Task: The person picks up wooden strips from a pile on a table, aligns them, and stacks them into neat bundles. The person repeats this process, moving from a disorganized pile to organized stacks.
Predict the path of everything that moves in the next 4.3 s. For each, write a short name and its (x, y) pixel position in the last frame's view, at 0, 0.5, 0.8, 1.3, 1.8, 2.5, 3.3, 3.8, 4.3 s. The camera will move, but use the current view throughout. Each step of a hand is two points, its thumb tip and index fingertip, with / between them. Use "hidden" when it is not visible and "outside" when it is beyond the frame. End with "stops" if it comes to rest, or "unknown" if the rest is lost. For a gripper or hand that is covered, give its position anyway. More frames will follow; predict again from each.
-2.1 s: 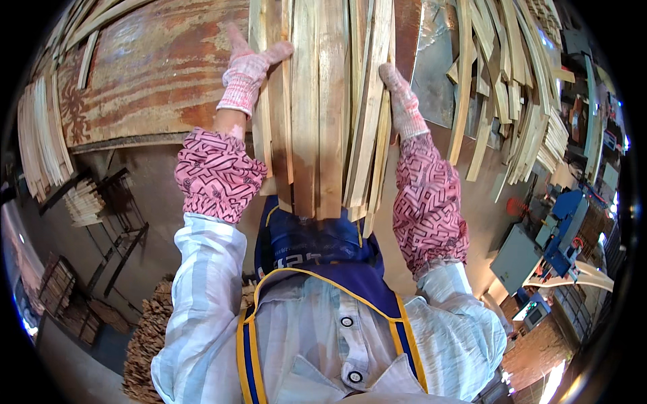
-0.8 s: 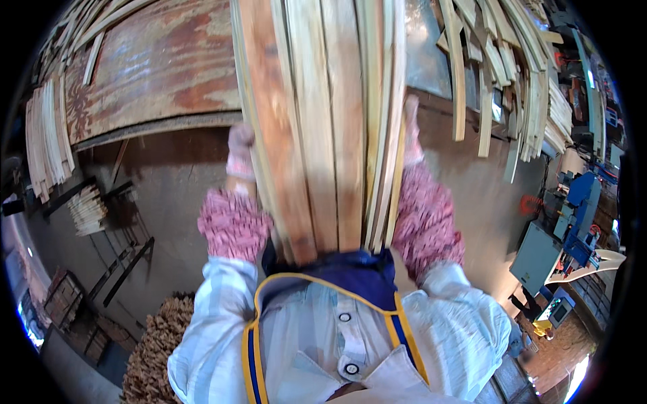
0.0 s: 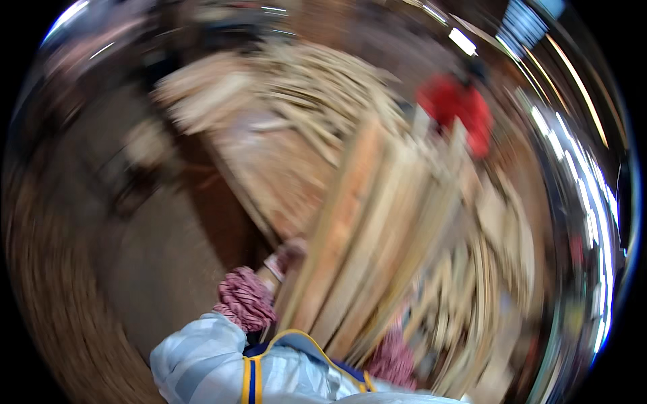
large bundle of wooden strips: (374, 242) (244, 206) (99, 229) hidden hidden hidden hidden hidden hidden
left hand: (317, 242)/(338, 244) (218, 248)/(225, 232) (61, 274)/(70, 246) unknown
right hand: (404, 278)/(396, 271) (289, 208)/(282, 199) (200, 205)/(199, 194) unknown

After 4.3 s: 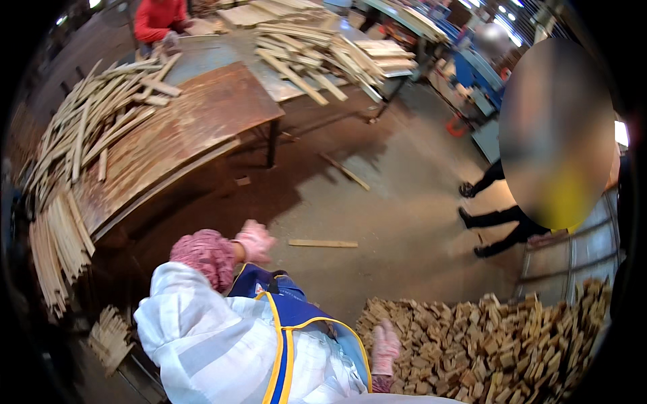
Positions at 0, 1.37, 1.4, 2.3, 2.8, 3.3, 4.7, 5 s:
flat pale wooden strip: hidden (110, 172) (110, 172) (108, 211) (77, 250) (73, 296) hidden hidden
slightly curved pale wooden strip: hidden (117, 144) (117, 144) (110, 153) (111, 159) (111, 159) (101, 170) (89, 185)
left hand: (267, 260)/(266, 245) (128, 218)/(126, 223) (127, 217)/(125, 221) (107, 259)/(102, 255) (95, 269)/(90, 276) (89, 310)/(93, 304) (99, 266)/(87, 263) (105, 264)/(94, 262)
right hand: (375, 329)/(383, 320) (140, 137)/(137, 127) (139, 135)/(135, 124) (121, 152)/(119, 144) (90, 241)/(87, 233) (63, 298)/(66, 302) (137, 152)/(138, 144) (119, 196)/(124, 183)

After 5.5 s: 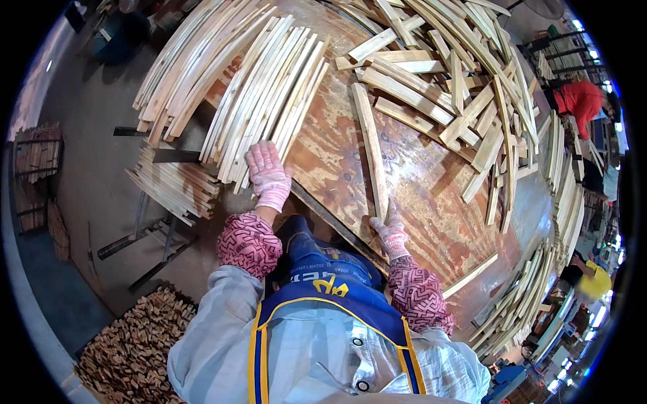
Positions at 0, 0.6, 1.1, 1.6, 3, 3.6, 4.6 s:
slightly curved pale wooden strip: (371, 151) (374, 169) (354, 167) (345, 170) (416, 172) (371, 155) (351, 145)
plain wooden strip: hidden hidden (455, 83) (451, 80) (494, 270) stops
yellowish wooden strip: hidden hidden hidden hidden (485, 169) (460, 227) (489, 261)
left hand: (289, 166)/(268, 142) (272, 157)/(248, 137) (359, 188)/(351, 169) (347, 194)/(349, 189) (414, 199)/(411, 181) (374, 171)/(369, 166) (352, 149)/(347, 132)
right hand: (373, 220)/(392, 200) (378, 216)/(369, 219) (353, 219)/(355, 199) (428, 102)/(452, 93) (470, 170)/(465, 166) (431, 254)/(427, 248) (478, 217)/(488, 216)

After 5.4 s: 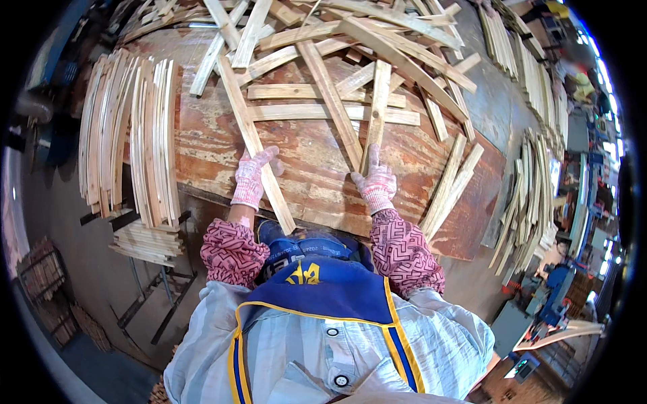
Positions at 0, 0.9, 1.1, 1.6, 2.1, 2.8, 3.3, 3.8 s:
slightly curved pale wooden strip: (254, 143) (310, 162) (300, 158) (218, 157) (270, 143) (253, 154) stops
light wooden strip: (377, 116) (324, 144) (307, 154) (220, 157) (271, 139) (256, 142) stops
brownish wooden strip: (331, 103) (331, 103) (343, 101) (329, 148) (208, 98) hidden hidden hidden
long curved wooden strip: hidden hidden hidden (272, 51) (272, 51) (212, 7) (274, 19) (281, 35)
long pinkish wooden strip: hidden hidden hidden (211, 55) (211, 55) (211, 55) (218, 35) (218, 108)
narrow pale wooden strip: hidden hidden hidden hidden hidden hidden (238, 43) (200, 117)
left hand: (270, 152)/(271, 148) (318, 177)/(302, 140) (304, 189)/(295, 163) (226, 190)/(207, 172) (281, 174)/(259, 151) (183, 172)/(175, 166) (209, 78)/(210, 53) (197, 188)/(203, 160)
right hand: (356, 175)/(379, 143) (302, 212)/(308, 201) (339, 147)/(354, 137) (359, 211)/(372, 202) (346, 149)/(356, 135) (217, 53)/(227, 29) (301, 61)/(309, 47) (315, 73)/(308, 78)

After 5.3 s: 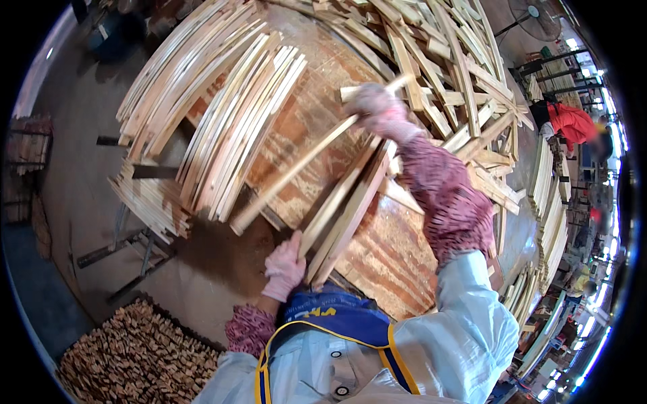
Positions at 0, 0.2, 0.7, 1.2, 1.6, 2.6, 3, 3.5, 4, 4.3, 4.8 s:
slightly curved pale wooden strip: (349, 212) (349, 200) (333, 162) (307, 155) (309, 159) (313, 194) stops
light wooden strip: (356, 214) (357, 203) (341, 163) (315, 156) (317, 162) (320, 197) stops
long pinkish wooden strip: (318, 149) (281, 142) (273, 145) stops
narrow pale wooden strip: (337, 200) (339, 196) (327, 156) (298, 151) (301, 156) (302, 190) stops
thin knotted wooden strip: hidden hidden (378, 39) (378, 39) (357, 65) (349, 150) (330, 168) (330, 170) (266, 221) (164, 191) (156, 225)
curved greyish wooden strip: hidden hidden hidden (397, 77) (397, 77) (403, 134) (451, 229) (461, 302) hidden hidden hidden
left hand: (304, 259)/(296, 231) (334, 256)/(320, 227) (328, 230)/(319, 197) (308, 218)/(303, 186) (308, 223)/(304, 192) (337, 228)/(330, 200) (337, 165)/(344, 153) (342, 180)/(327, 141) (276, 211)/(248, 182) (188, 235)/(161, 219) (157, 222)/(154, 226)
right hand: (350, 117)/(344, 109) (298, 120)/(293, 119) (391, 83)/(408, 70) (392, 152)/(396, 136) (353, 127)/(370, 107) (390, 192)/(383, 182) (422, 291)/(409, 285) (415, 328)/(410, 325) (447, 275)/(454, 274) (369, 239)/(380, 226) (362, 230)/(377, 222)

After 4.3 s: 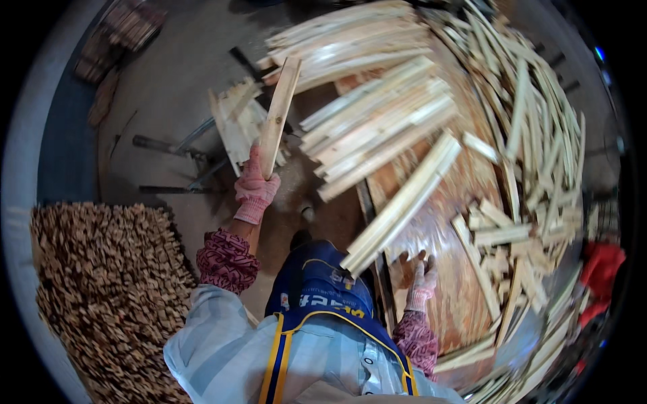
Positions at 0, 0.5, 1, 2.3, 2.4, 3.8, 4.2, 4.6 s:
thin knotted wooden strip: (277, 119) (218, 154) hidden hidden hidden hidden hidden hidden
wide wooden strip with dark knot: hidden hidden hidden (460, 296) (459, 294) (423, 200) stops
reddish wooden strip: hidden hidden hidden (514, 278) (514, 278) (488, 261) (467, 256) (453, 246)
tan wooden strip: hidden hidden hidden hidden hidden (507, 282) (486, 278) (462, 289)
left hand: (267, 172)/(251, 143) (219, 153)/(213, 155) (215, 144)/(209, 142) (431, 307)/(432, 294) (427, 305)/(430, 290) (460, 274)/(461, 268) (437, 268)/(438, 259) (405, 270)/(415, 239)
right hand: (420, 262)/(431, 257) (420, 250)/(431, 251) (405, 250)/(412, 249) (462, 300)/(475, 301) (462, 296)/(476, 298) (470, 290)/(469, 288) (448, 291)/(466, 299) (441, 293)/(441, 297)

